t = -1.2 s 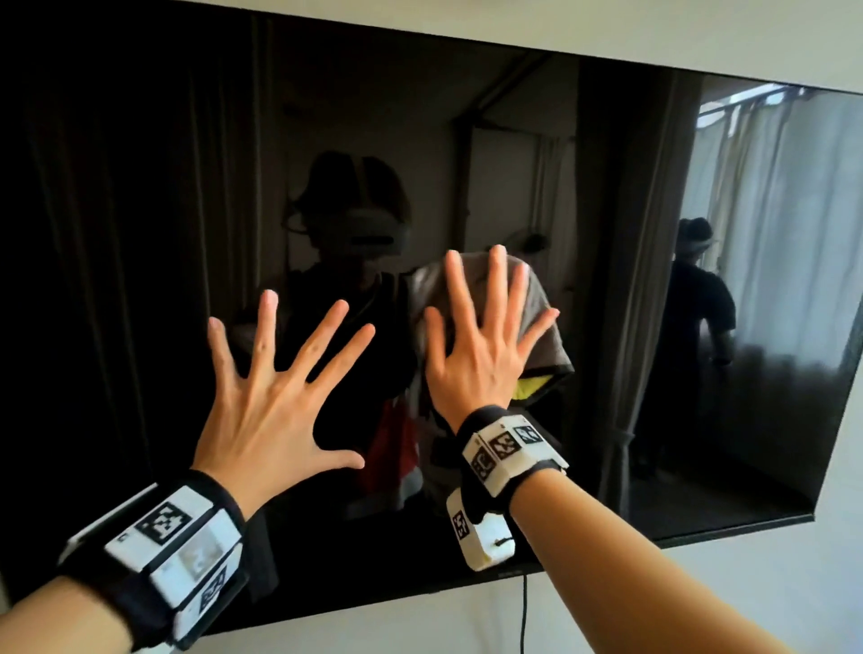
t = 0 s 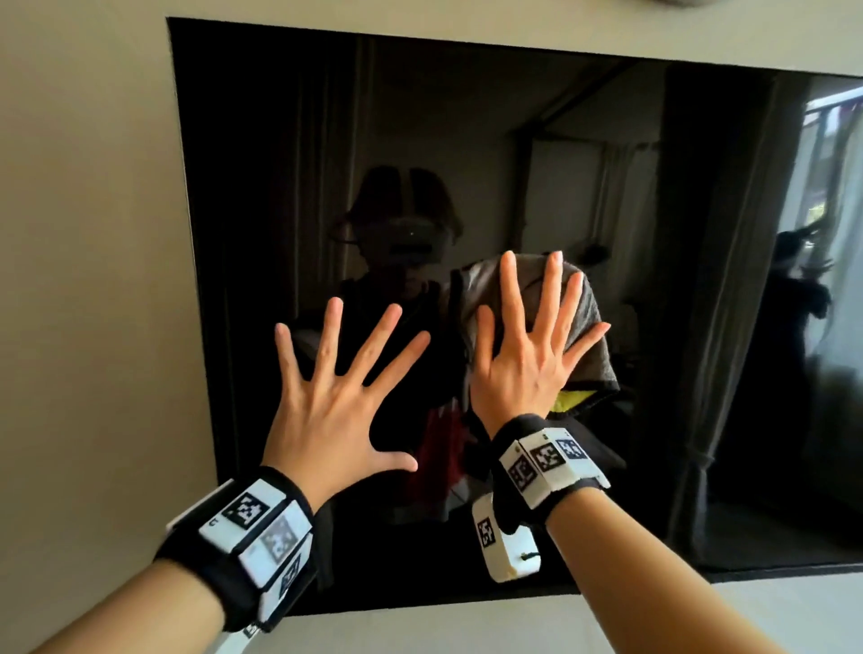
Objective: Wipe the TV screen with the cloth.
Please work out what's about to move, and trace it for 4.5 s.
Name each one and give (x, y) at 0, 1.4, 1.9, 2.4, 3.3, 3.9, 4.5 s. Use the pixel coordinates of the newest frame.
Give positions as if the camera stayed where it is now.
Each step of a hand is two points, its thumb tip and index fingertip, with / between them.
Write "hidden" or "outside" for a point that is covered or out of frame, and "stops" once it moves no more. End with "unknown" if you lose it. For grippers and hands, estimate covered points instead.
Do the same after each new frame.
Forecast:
gray and yellow cloth: (535, 333) (417, 306) (443, 382) (473, 436) (551, 450) (614, 426) (687, 460)
left hand: (417, 471)/(413, 334) (370, 553)/(333, 413) (370, 549)/(324, 419) (453, 544)/(340, 444) (498, 577)/(424, 454) (512, 567)/(457, 445) (542, 566)/(483, 450)
right hand: (486, 302)/(510, 252) (361, 315)/(356, 262) (386, 401)/(369, 352) (416, 458)/(387, 415) (506, 479)/(479, 441) (557, 448)/(541, 405) (634, 483)/(617, 448)

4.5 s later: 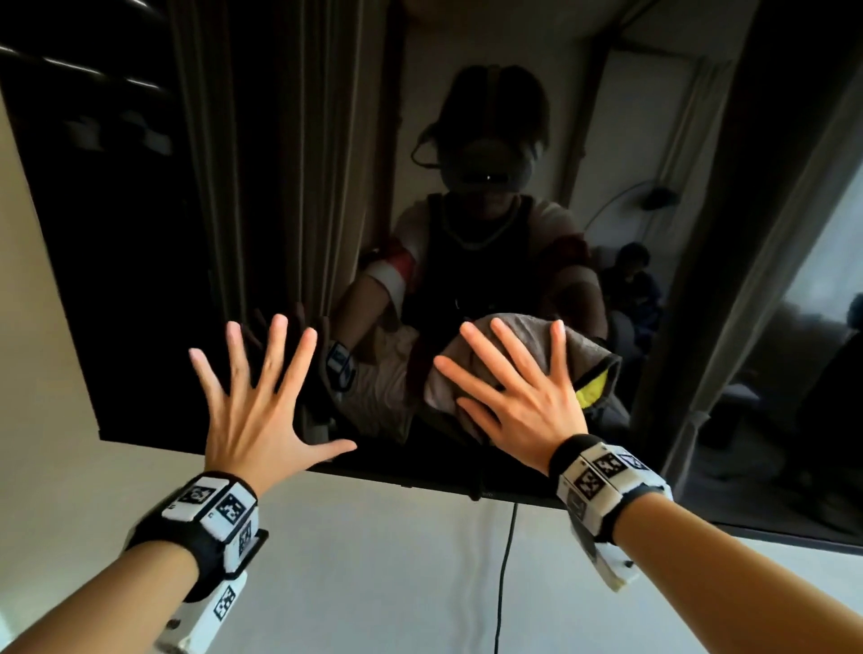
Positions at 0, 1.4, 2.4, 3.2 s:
gray and yellow cloth: (520, 375) (680, 405) (809, 422) (861, 475)
left hand: (355, 447)/(312, 331) (572, 469)/(543, 345) (648, 488)/(638, 371) (666, 489)/(645, 378)
right hand: (463, 390)/(445, 349) (609, 413)/(603, 370) (729, 419)/(735, 375) (780, 462)/(799, 423)

